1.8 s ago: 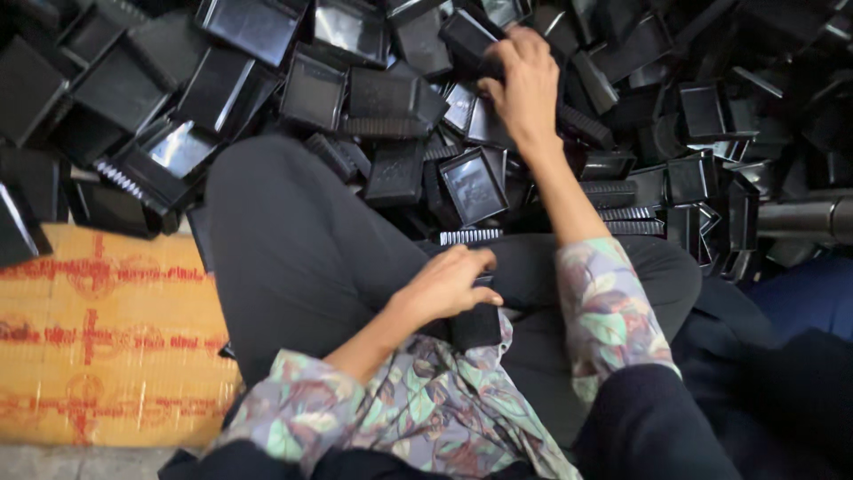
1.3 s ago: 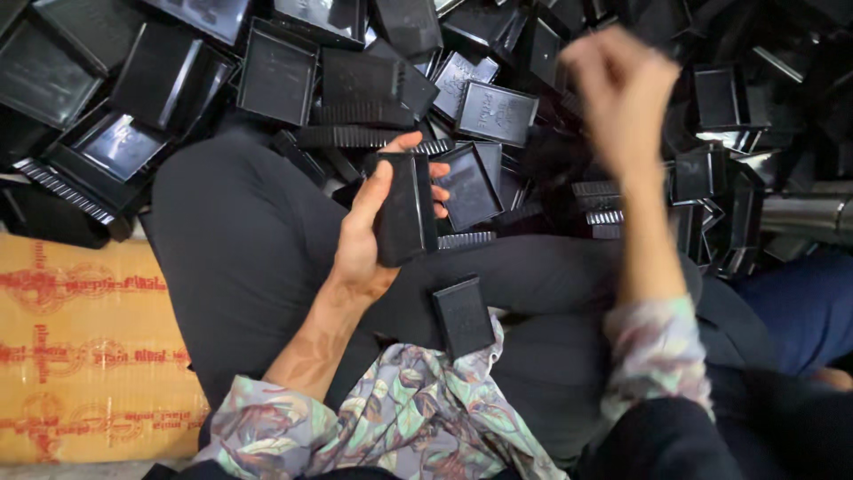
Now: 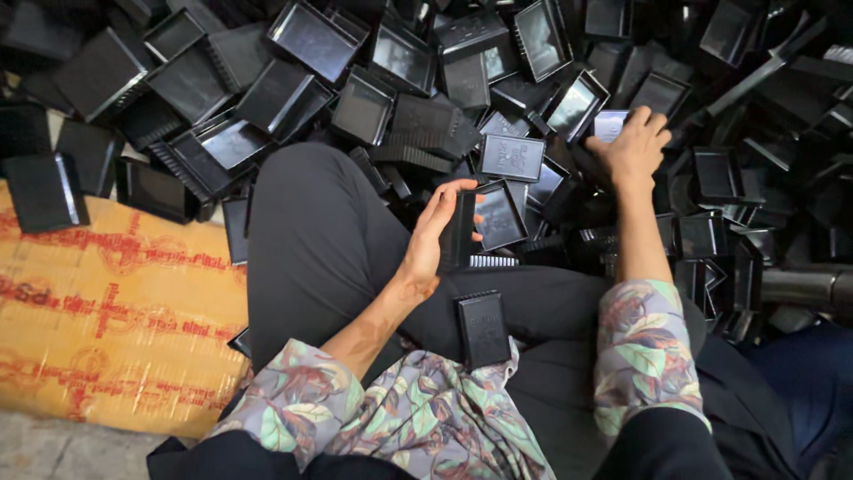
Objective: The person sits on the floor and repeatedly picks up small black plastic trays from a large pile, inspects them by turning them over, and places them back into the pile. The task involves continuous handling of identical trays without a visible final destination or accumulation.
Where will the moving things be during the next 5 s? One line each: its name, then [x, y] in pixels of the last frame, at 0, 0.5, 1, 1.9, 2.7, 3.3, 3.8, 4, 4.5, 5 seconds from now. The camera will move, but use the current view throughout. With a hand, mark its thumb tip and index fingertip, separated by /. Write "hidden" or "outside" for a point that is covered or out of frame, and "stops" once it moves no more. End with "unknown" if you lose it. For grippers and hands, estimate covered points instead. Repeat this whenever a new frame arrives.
black plastic tray: [457, 231] [455, 229] [433, 230] [451, 334] [454, 326] stops
black plastic tray: [613, 131] [483, 211] [449, 227] hidden hidden hidden hidden hidden hidden hidden
embossed black plastic tray: [512, 157] [512, 157] [512, 157] [506, 159] [469, 236] [459, 239] [466, 242] [464, 238] [502, 220] [546, 295]
black plastic tray: hidden hidden hidden hidden [604, 145] [489, 201] [492, 227] [478, 233] [507, 216] hidden
left hand: [446, 192]/[474, 187] [431, 183]/[463, 177] [421, 185]/[446, 180] [486, 311]/[486, 299] [451, 192]/[476, 178] [434, 181]/[480, 183] [447, 186]/[489, 177] [444, 186]/[482, 178] [448, 198]/[479, 189] [462, 287]/[447, 266]
right hand: [585, 141]/[633, 115] [497, 222]/[499, 183] [436, 269]/[452, 208] [516, 191]/[507, 152] [605, 133]/[609, 123] [542, 193]/[512, 190] [477, 228]/[514, 175] [467, 237]/[492, 193] [510, 257]/[532, 221] [565, 297]/[562, 281]

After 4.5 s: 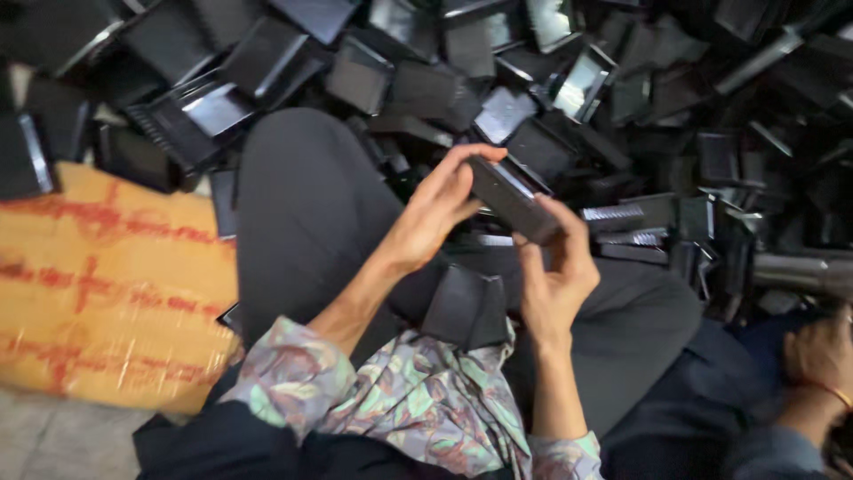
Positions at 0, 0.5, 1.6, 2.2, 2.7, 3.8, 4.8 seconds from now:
black plastic tray: [453, 304] [453, 304] outside hidden hidden hidden hidden
embossed black plastic tray: [510, 199] [550, 276] outside hidden hidden hidden hidden
black ribbed plastic tray: hidden hidden hidden hidden [593, 130] [510, 196] [510, 195]
black plastic tray: hidden hidden hidden hidden hidden [714, 102] [539, 182]
left hand: [454, 173]/[486, 165] [464, 266]/[449, 244] [485, 227]/[486, 204] [454, 252]/[460, 254] [485, 173]/[477, 141] [484, 162]/[505, 169] [496, 138]/[530, 141]
right hand: [516, 237]/[540, 201] [568, 279]/[565, 262] outside [549, 179]/[551, 155] [568, 158]/[585, 134] [712, 102]/[734, 88] [532, 195]/[555, 164]

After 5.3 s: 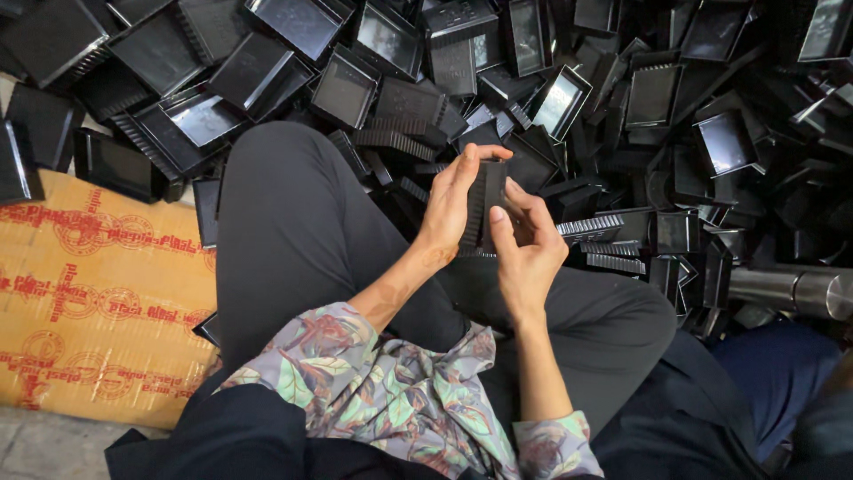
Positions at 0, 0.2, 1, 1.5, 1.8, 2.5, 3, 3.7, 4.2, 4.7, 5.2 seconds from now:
black ribbed plastic tray: [476, 207] [478, 205] [529, 202] [488, 283] [470, 336] [473, 327] stops
black plastic tray: [494, 203] [502, 205] [527, 197] hidden hidden hidden hidden hidden hidden hidden hidden
black plastic tray: hidden hidden hidden hidden [540, 135] [471, 150] [434, 179] [435, 188] [456, 184] [476, 261] [440, 332]
black plastic tray: [528, 36] [528, 36] [528, 36] [528, 36] [528, 36] [528, 36] [533, 31] [455, 182] [467, 181] hidden hidden
left hand: [466, 149]/[504, 158] [465, 145]/[502, 157] [504, 184]/[511, 164] [498, 261]/[496, 245] [498, 335]/[506, 311] [469, 168]/[455, 153] [455, 153]/[475, 160] [430, 139]/[457, 133] [439, 144]/[463, 145] [476, 226]/[471, 218] [451, 239]/[458, 226]
right hand: [496, 209]/[509, 182] [503, 210]/[514, 185] [533, 231]/[557, 200] [573, 197]/[546, 187] [543, 128]/[547, 119] [472, 196]/[500, 121] [510, 53]/outside [458, 181]/[473, 142] [478, 226]/[499, 182] [571, 201]/[531, 181] [431, 96]/[437, 64]

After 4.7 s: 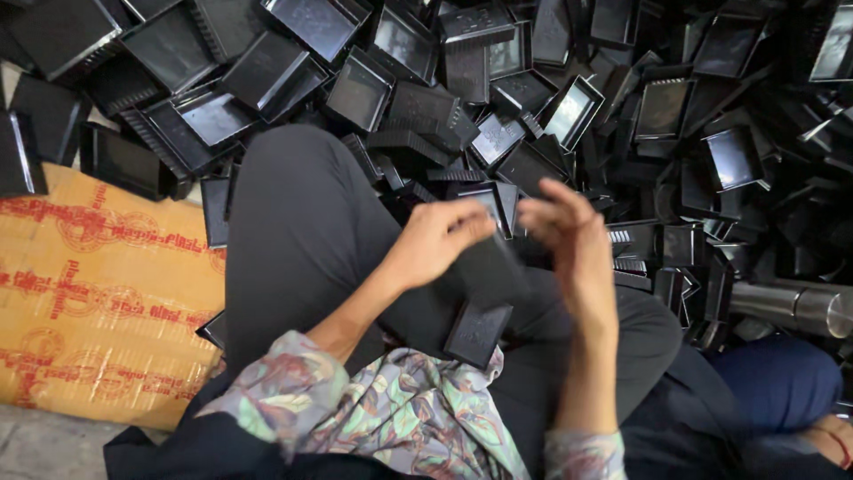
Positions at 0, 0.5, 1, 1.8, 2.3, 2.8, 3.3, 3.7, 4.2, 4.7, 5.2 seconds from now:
black plastic tray: [490, 269] [449, 338] stops
black plastic tray: [422, 112] [430, 105] [433, 252] [451, 266] [449, 267] [445, 266] [428, 253] [448, 231] [448, 245] [450, 244] [482, 221]
black plastic tray: hidden hidden hidden hidden [661, 154] [625, 122] [465, 229] [479, 233] [459, 242] [458, 241] [485, 216]
left hand: [487, 232]/[482, 224] [461, 245]/[468, 231] [411, 184]/[452, 181] [441, 204]/[480, 227] [441, 210]/[477, 234] [438, 204]/[474, 223] [431, 202]/[447, 208] [431, 180]/[466, 181] [440, 184]/[473, 191] [435, 186]/[467, 195] [430, 192]/[452, 191]
right hand: [587, 212]/[546, 190] [445, 100]/[453, 68] [461, 276]/[447, 250] [597, 120]/[609, 105] [654, 142]/[668, 146] [622, 137]/[626, 141] [456, 238]/[502, 196] [469, 239]/[492, 195] [458, 237]/[476, 202] [456, 236]/[472, 204] [479, 254]/[499, 222]

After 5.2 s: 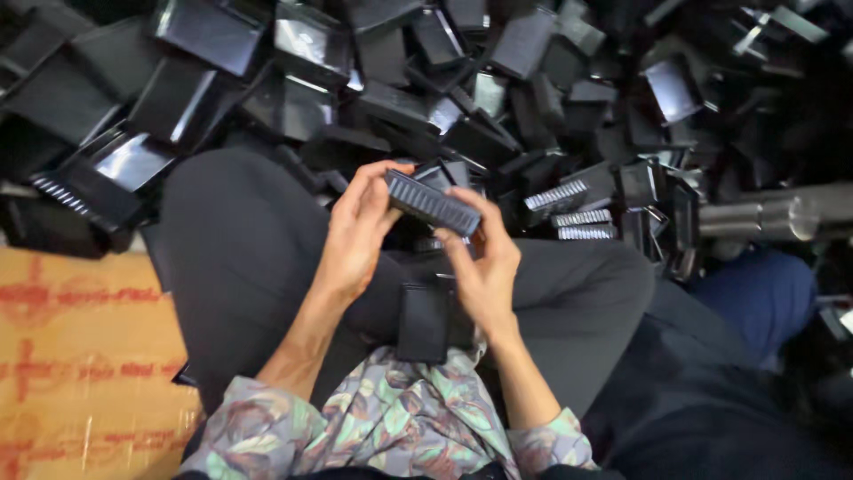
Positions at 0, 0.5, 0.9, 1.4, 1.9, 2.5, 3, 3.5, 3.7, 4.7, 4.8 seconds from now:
black ribbed plastic tray: [460, 317] [460, 317] [438, 274] [334, 182] hidden hidden hidden hidden hidden hidden hidden
black plastic tray: [422, 321] [420, 327] [435, 292] [325, 217] hidden hidden hidden hidden hidden hidden hidden
black plastic tray: [432, 204] [476, 299] [448, 306] [379, 153] hidden hidden hidden hidden hidden hidden hidden
glossy black plastic tray: hidden hidden hidden hidden hidden [542, 97] [444, 185] [427, 195] [411, 201] [378, 214] [393, 216]
black plastic tray: hidden hidden hidden hidden hidden hidden hidden [531, 87] [459, 163] [409, 213] [404, 211]
left hand: [374, 187]/[397, 181] [423, 300]/[417, 272] [431, 267]/[419, 249] [405, 165]/[413, 144] [418, 210]/[428, 202] [443, 160]/[454, 160] [416, 163]/[460, 164] [410, 182]/[430, 150] [384, 171]/[408, 149] [348, 166]/[382, 169] [355, 171]/[388, 171]
right hand: [437, 237]/[450, 201] [493, 290]/[497, 275] [444, 325]/[458, 242] [391, 170]/[337, 135] outside/[137, 396] [525, 110]/[554, 60] [494, 112]/[490, 93] [532, 93]/[542, 76] [452, 180]/[475, 166] [406, 235]/[415, 193] [406, 236]/[415, 195]

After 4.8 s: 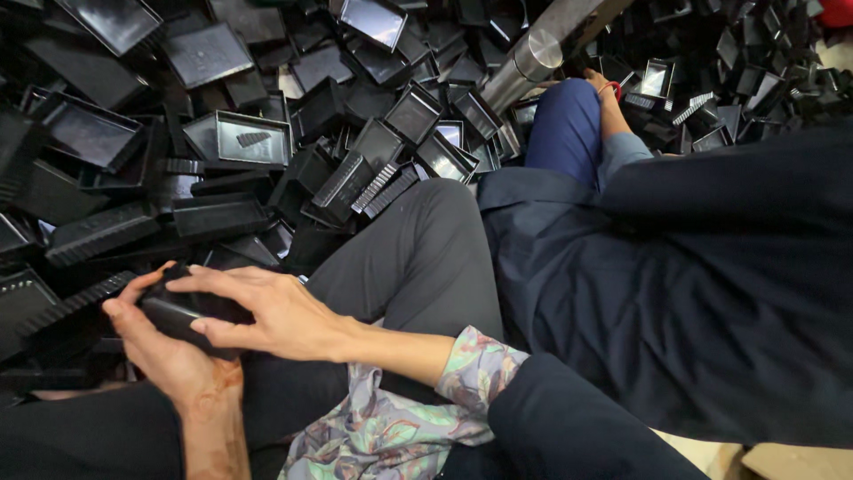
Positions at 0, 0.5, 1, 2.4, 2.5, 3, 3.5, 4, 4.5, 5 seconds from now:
glossy black plastic tray: [184, 320] [192, 323] [240, 283] [324, 358] stops
black plastic tray: [195, 305] [193, 314] [231, 271] hidden hidden hidden hidden hidden hidden hidden
black plastic tray: hidden hidden hidden [167, 261] [176, 273] [197, 310] [164, 331] [158, 319] [178, 307] [249, 267]
black plastic tray: hidden hidden hidden hidden hidden hidden [169, 312] [166, 308] [180, 299] [244, 258]
left hand: [105, 313]/[154, 281] [91, 308]/[144, 275] [187, 277]/[197, 267] [130, 297]/[154, 242] [147, 298]/[171, 250] [99, 328]/[175, 266] [77, 326]/[127, 286] [93, 325]/[136, 292] [93, 317]/[124, 273] [204, 274]/[199, 273]
right hand: [203, 332]/[185, 287] [220, 375]/[181, 307] [267, 275]/[260, 255] [206, 156]/[184, 141] [217, 76]/[188, 60] [217, 49]/outside [172, 340]/[131, 260] [166, 347]/[142, 295] [235, 289]/[216, 258] [275, 274]/[272, 246]

